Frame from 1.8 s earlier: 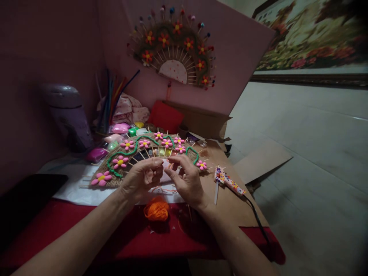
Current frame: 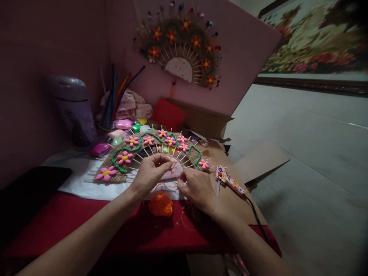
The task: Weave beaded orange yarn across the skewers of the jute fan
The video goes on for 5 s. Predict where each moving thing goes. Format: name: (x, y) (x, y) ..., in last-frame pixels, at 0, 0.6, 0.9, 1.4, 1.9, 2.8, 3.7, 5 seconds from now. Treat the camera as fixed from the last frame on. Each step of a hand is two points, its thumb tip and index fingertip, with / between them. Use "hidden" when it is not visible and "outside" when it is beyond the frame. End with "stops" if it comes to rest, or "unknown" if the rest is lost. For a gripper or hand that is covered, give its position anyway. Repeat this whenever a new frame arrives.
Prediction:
blue thread snips: (200, 204) (200, 204) (200, 204) (195, 198) (202, 183) (193, 161) (186, 160) (184, 185)
beaded orange yarn strand: (174, 166) (175, 171) (173, 168) (173, 165) (167, 162) (172, 164) (175, 170) (173, 167)
left hand: (175, 163)/(173, 165) (182, 170)/(177, 177) (177, 163)/(172, 171) (174, 164)/(173, 166) (168, 158)/(167, 161) (171, 160)/(165, 165) (180, 171)/(178, 171) (176, 165)/(175, 170)
right hand: (182, 179)/(182, 179) (179, 174)/(178, 172) (192, 166)/(189, 169) (197, 202)/(196, 201) (207, 193)/(200, 188) (180, 167)/(182, 170) (176, 167)/(179, 168) (181, 173)/(175, 185)

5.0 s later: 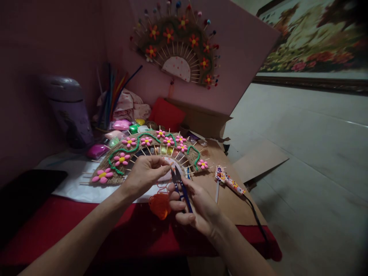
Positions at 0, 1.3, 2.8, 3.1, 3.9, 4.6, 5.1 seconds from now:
blue thread snips: (181, 189) (200, 167) (181, 150) (177, 154) (171, 158) (172, 162) (205, 175)
beaded orange yarn strand: (171, 169) (174, 167) (166, 163) (167, 166) (163, 168) (164, 169) (160, 164)
left hand: (174, 167)/(172, 172) (172, 165)/(169, 170) (153, 163)/(157, 146) (153, 156)/(153, 144) (159, 159)/(162, 152) (162, 163)/(163, 155) (158, 157)/(158, 153)
right hand: (179, 175)/(173, 187) (182, 169)/(184, 168) (172, 155)/(171, 159) (168, 160)/(169, 166) (165, 162)/(165, 168) (165, 165)/(163, 171) (189, 189)/(193, 197)

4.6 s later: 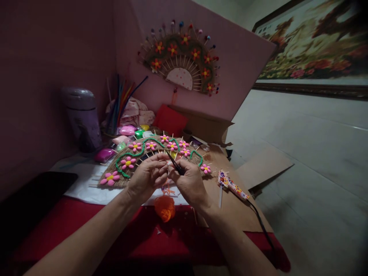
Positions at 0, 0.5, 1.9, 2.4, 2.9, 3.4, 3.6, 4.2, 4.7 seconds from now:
blue thread snips: (177, 165) (209, 177) (197, 157) (189, 163) (186, 165) (181, 168) (181, 169) (185, 172) (185, 172)
beaded orange yarn strand: (169, 172) (166, 167) (179, 168) (179, 171) (175, 163) (177, 166) (176, 167) (176, 169) (176, 170)
left hand: (167, 165)/(168, 158) (163, 160)/(163, 156) (175, 168)/(174, 174) (183, 172)/(182, 174) (178, 162)/(174, 166) (181, 166)/(178, 168) (182, 167)/(179, 169) (179, 170)/(181, 174) (180, 171)/(181, 178)
right hand: (170, 168)/(168, 173) (193, 190)/(197, 197) (185, 160)/(187, 166) (176, 165)/(181, 172) (189, 163)/(182, 171) (181, 169)/(176, 174) (180, 172)/(175, 172) (180, 172)/(178, 170) (180, 172)/(178, 171)

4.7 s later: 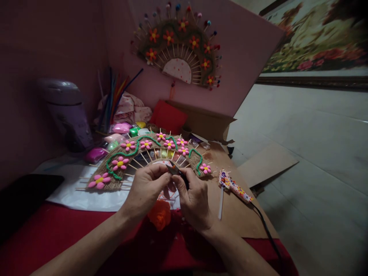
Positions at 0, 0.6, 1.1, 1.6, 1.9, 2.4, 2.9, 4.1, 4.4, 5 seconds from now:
blue thread snips: (181, 175) (191, 167) (191, 167) (183, 170) (177, 168) stops
left hand: (175, 174)/(176, 182) (175, 168)/(175, 170) (179, 173)/(179, 181) (174, 166)/(171, 169) (177, 168)/(174, 172) (178, 171)/(176, 176) (174, 166)/(172, 171) (175, 170)/(173, 171) (176, 171)/(174, 174) (178, 172)/(176, 174)
right hand: (175, 175)/(174, 173) (182, 168)/(180, 170) (179, 169)/(178, 173) (187, 167)/(177, 175) (180, 170)/(173, 178) stops

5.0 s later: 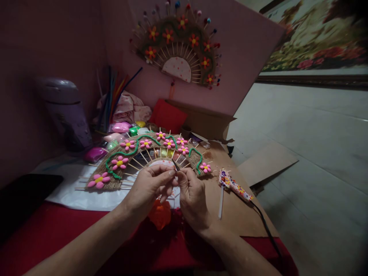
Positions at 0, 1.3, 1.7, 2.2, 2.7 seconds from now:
blue thread snips: (177, 167) (189, 207) stops
beaded orange yarn strand: (175, 172) (173, 166) (171, 164) (177, 165) (175, 168)
left hand: (177, 171)/(176, 174) (174, 165)/(170, 167) (171, 163)/(170, 162) (186, 194)/(186, 201) (182, 205)/(184, 210)
right hand: (180, 171)/(174, 175) (180, 176)/(175, 171) (171, 168)/(172, 173) (184, 163)/(185, 166) (184, 167)/(184, 170)

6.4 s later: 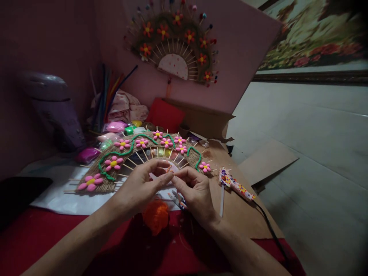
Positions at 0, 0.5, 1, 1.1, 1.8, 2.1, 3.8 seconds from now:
beaded orange yarn strand: (172, 175) (169, 175) (170, 173) (170, 174) (170, 171) (172, 176) (151, 158)
left hand: (174, 174)/(173, 171) (172, 169)/(168, 186) (172, 170)/(169, 182) (173, 168)/(170, 182) (166, 160)/(167, 175) (174, 170)/(171, 186) (151, 154)/(150, 164)

